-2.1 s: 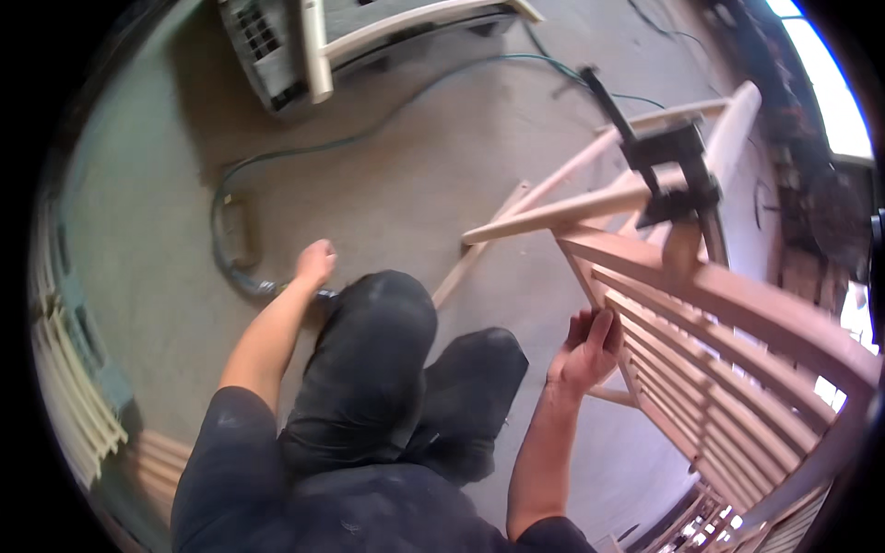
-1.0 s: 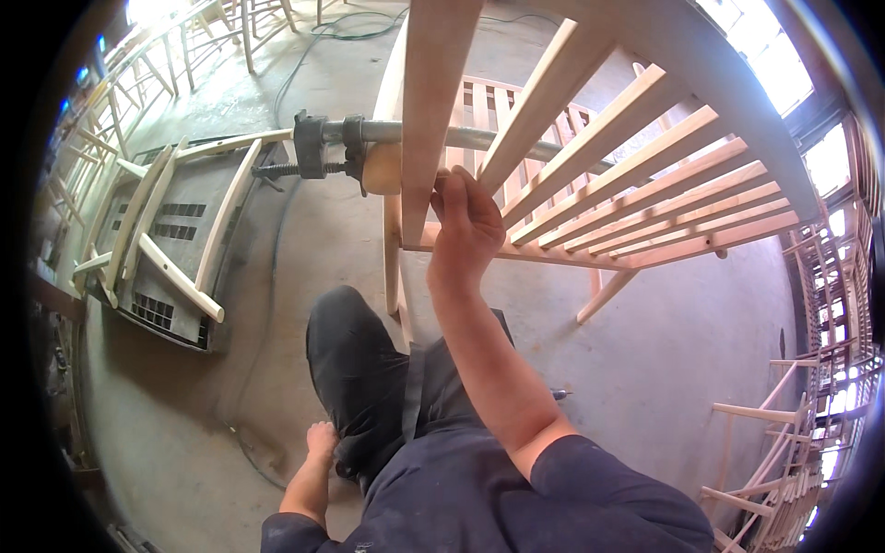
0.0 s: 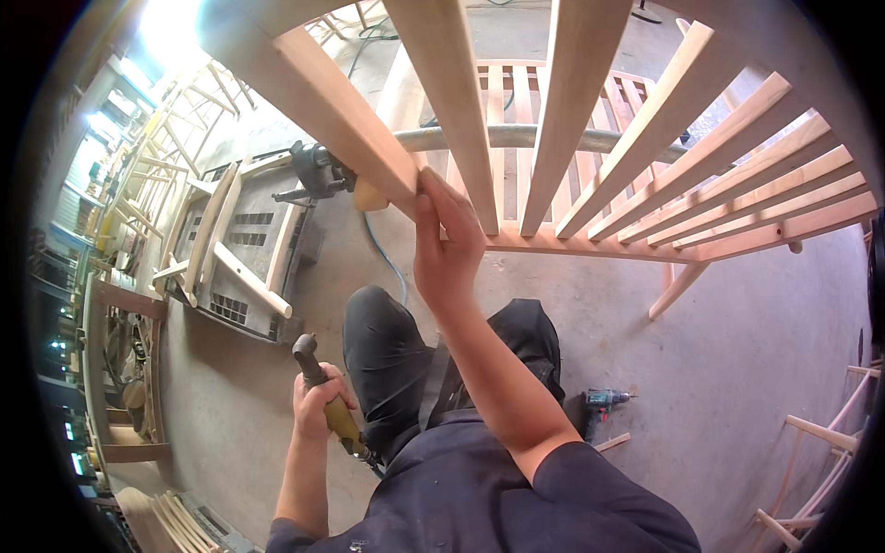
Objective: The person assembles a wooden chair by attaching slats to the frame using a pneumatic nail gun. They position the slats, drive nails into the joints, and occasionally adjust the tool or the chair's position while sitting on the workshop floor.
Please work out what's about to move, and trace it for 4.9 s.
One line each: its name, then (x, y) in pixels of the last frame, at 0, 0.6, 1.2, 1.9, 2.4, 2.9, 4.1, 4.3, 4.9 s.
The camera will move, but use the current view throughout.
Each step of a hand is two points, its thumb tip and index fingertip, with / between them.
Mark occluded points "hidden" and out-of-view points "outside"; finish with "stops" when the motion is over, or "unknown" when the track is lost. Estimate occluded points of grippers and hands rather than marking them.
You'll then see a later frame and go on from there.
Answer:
yellow and black pneumatic angle driver: (332, 401) (352, 402) (355, 401) (413, 327) (465, 290) (433, 280) (430, 273) (433, 272) (438, 274)
left hand: (331, 385)/(337, 388) (355, 385)/(359, 388) (361, 382)/(363, 386) (439, 316)/(418, 319) (407, 288)/(397, 283) (331, 286)/(346, 276) (292, 118)/(290, 99) (310, 70)/(335, 81) (353, 67)/(358, 85)
right hand: (425, 196)/(425, 175) (426, 190)/(426, 181) (424, 208)/(425, 187) (416, 373)/(429, 305) (432, 303)/(447, 282) (400, 287)/(413, 269) (398, 288)/(423, 266) (406, 285)/(433, 258) (414, 289)/(436, 255)

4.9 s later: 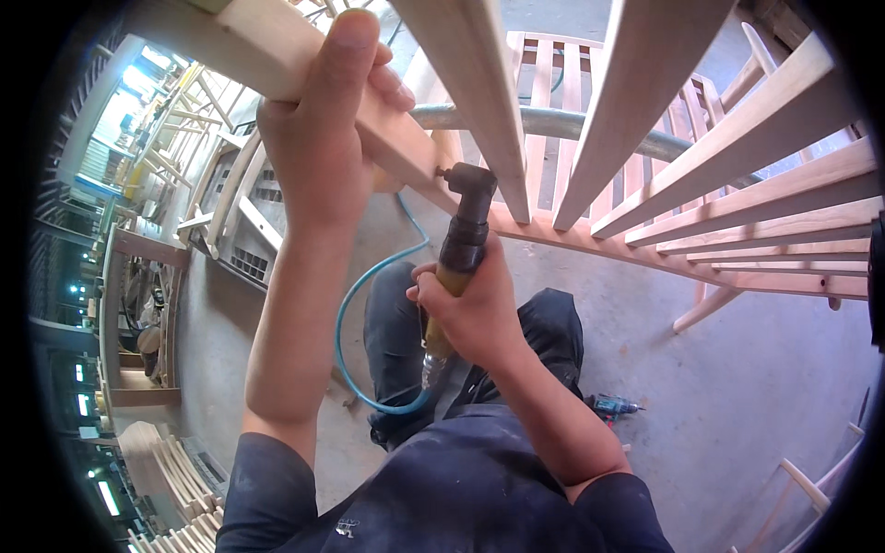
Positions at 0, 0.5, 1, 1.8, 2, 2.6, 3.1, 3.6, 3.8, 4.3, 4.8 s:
left hand: (348, 34)/(368, 53) (360, 28)/(384, 57) (371, 24)/(390, 53) (385, 10)/(402, 64) (377, 10)/(401, 56) (372, 2)/(399, 54) (401, 12)/(410, 53) (469, 343)/(424, 299) (472, 344)/(446, 319) (307, 68)/(362, 27) (253, 16)/(419, 1)

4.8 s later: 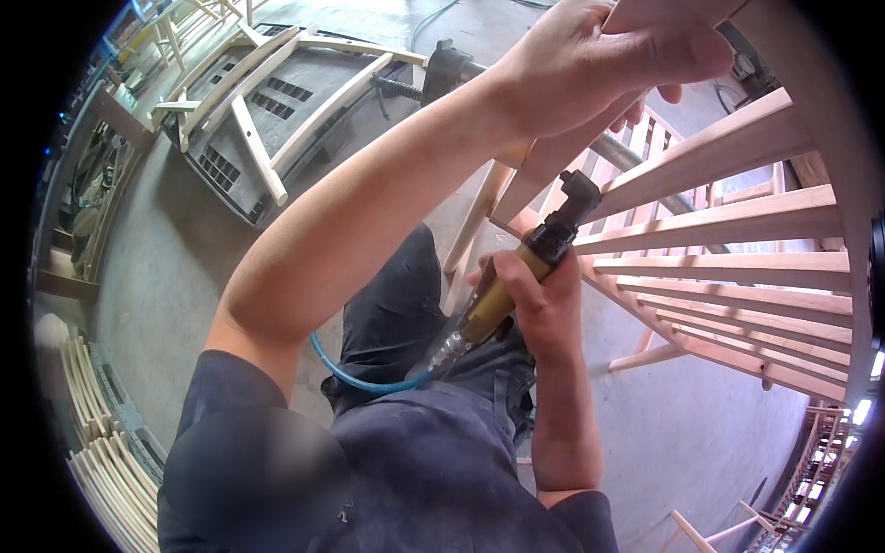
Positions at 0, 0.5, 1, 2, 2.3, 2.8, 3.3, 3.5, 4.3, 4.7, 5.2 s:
left hand: (729, 46)/(694, 78) (724, 41)/(687, 76) (717, 35)/(682, 71) (708, 40)/(685, 68) (720, 34)/(715, 59) (716, 28)/(680, 74) (676, 2)/(659, 80) (665, 84)/(623, 58) (609, 131)/(571, 79) (475, 255)/(521, 308) (477, 252)/(539, 338)
right hand: (503, 254)/(520, 237) (501, 256)/(512, 245) (504, 254)/(509, 255) (511, 239)/(520, 231) (506, 237)/(516, 241) (503, 236)/(511, 248) (520, 232)/(515, 224) (515, 234)/(512, 221) (512, 240)/(521, 235) (546, 210)/(520, 220) (593, 192)/(550, 205)

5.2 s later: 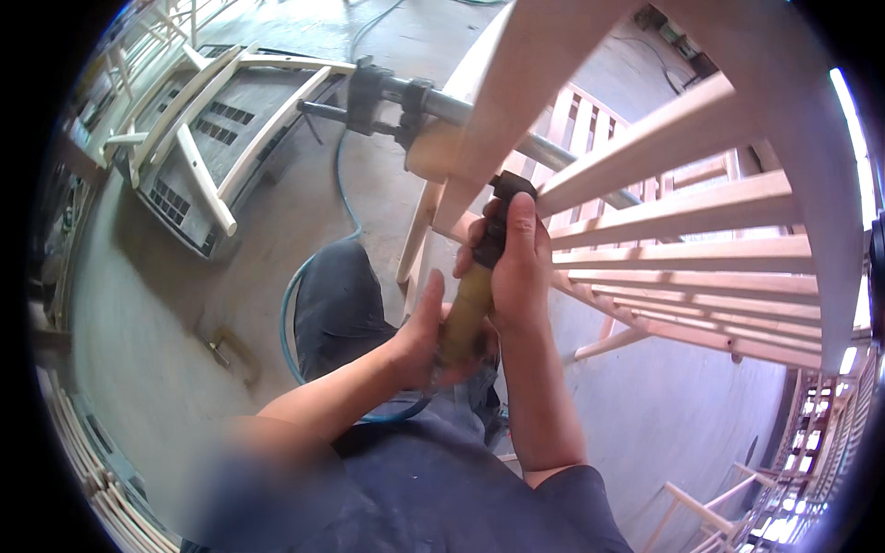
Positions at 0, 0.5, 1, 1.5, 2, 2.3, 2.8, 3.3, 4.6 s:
yellow and black pneumatic angle driver: (478, 274) (450, 270) (455, 271) (461, 296) (516, 397) (504, 419) (531, 446) (573, 470) (641, 413)
left hand: (418, 268)/(490, 346) (384, 255)/(454, 325) (385, 259)/(465, 324) (302, 171)/(336, 177) (421, 267)/(435, 244) (574, 333)/(581, 337) (596, 378)/(595, 383) (629, 420)/(622, 423) (692, 379)/(685, 392)
right hand: (528, 197)/(486, 213) (520, 210)/(469, 219) (515, 199)/(467, 210) (543, 256)/(494, 248) (596, 393)/(563, 375) (586, 430)/(547, 396) (593, 452)/(564, 416) (617, 479)/(605, 433) (597, 420)/(622, 414)

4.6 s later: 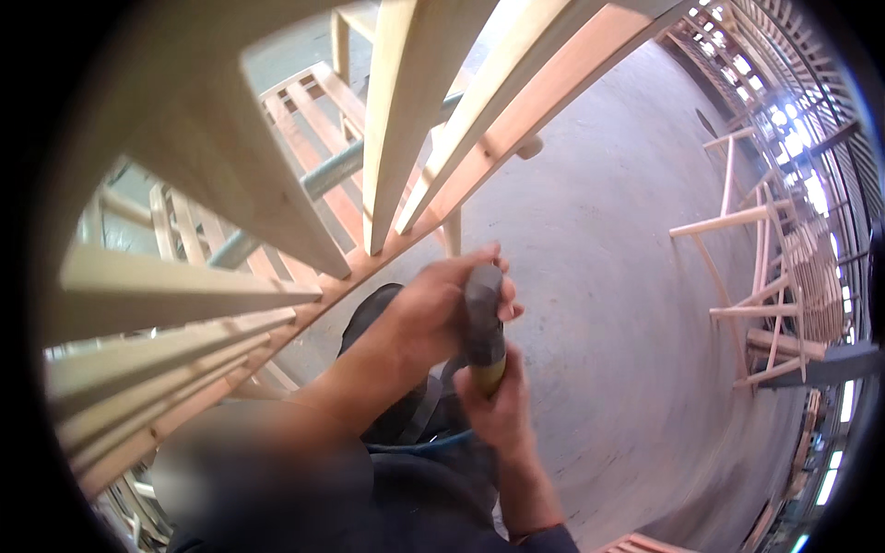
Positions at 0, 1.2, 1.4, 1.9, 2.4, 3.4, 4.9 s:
yellow and black pneumatic angle driver: (485, 340) (497, 249) (498, 246) stops
left hand: (491, 249)/(500, 273) (482, 191)/(488, 173) (487, 188)/(491, 173) (494, 185)/(495, 172) (504, 178)/(504, 179) (513, 195)/(500, 203) (515, 210)/(501, 207)
right hand: (463, 379)/(482, 343) (521, 293)/(521, 241) (520, 292)/(521, 241) (519, 289)/(523, 240) (516, 279)/(525, 233) (502, 278)/(525, 249) (492, 272)/(522, 234)

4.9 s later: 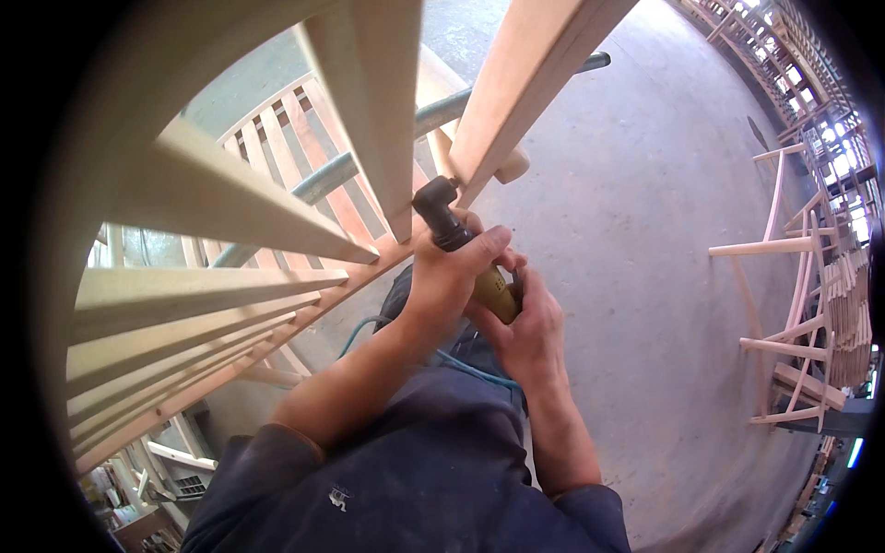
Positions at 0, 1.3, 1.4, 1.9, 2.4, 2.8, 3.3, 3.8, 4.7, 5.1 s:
yellow and black pneumatic angle driver: (477, 271) (466, 254) (464, 255) (465, 260) (463, 261) (466, 258) (471, 255) (467, 297) (470, 370) (447, 424)
left hand: (496, 239)/(480, 234) (494, 224)/(487, 233) (487, 221)/(488, 228) (370, 226)/(422, 159) (383, 228)/(424, 162) (387, 216)/(432, 160) (398, 215)/(443, 155) (460, 272)/(451, 202) (479, 375)/(487, 361) (433, 445)/(448, 412)
right hand: (466, 304)/(509, 262) (457, 298)/(508, 256) (458, 300)/(510, 260) (460, 303)/(517, 266) (469, 299)/(516, 274) (477, 293)/(520, 279) (474, 301)/(523, 257) (482, 330)/(508, 272) (486, 388)/(520, 344) (496, 409)/(482, 395)

